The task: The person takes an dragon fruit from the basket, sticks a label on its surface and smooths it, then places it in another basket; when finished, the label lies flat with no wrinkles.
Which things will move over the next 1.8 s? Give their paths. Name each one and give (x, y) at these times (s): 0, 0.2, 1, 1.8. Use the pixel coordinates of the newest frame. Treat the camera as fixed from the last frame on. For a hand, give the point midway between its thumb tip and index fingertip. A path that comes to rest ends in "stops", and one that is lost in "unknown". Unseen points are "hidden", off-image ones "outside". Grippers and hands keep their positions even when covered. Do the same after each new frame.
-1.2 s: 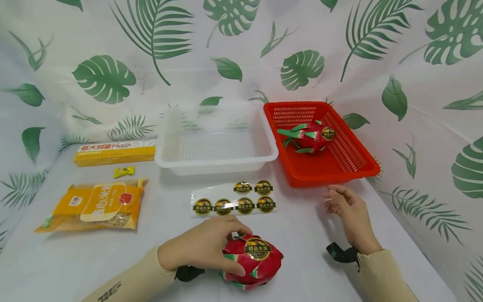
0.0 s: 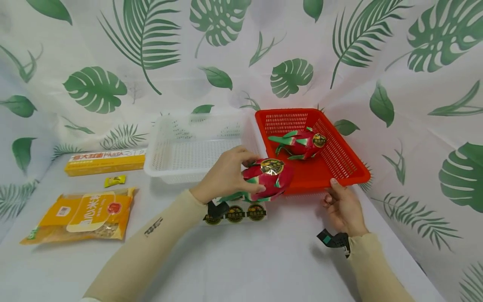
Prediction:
red dragon fruit with gold label: (266, 179) (279, 165) (322, 160) (322, 167)
left hand: (273, 174) (286, 160) (334, 156) (327, 169)

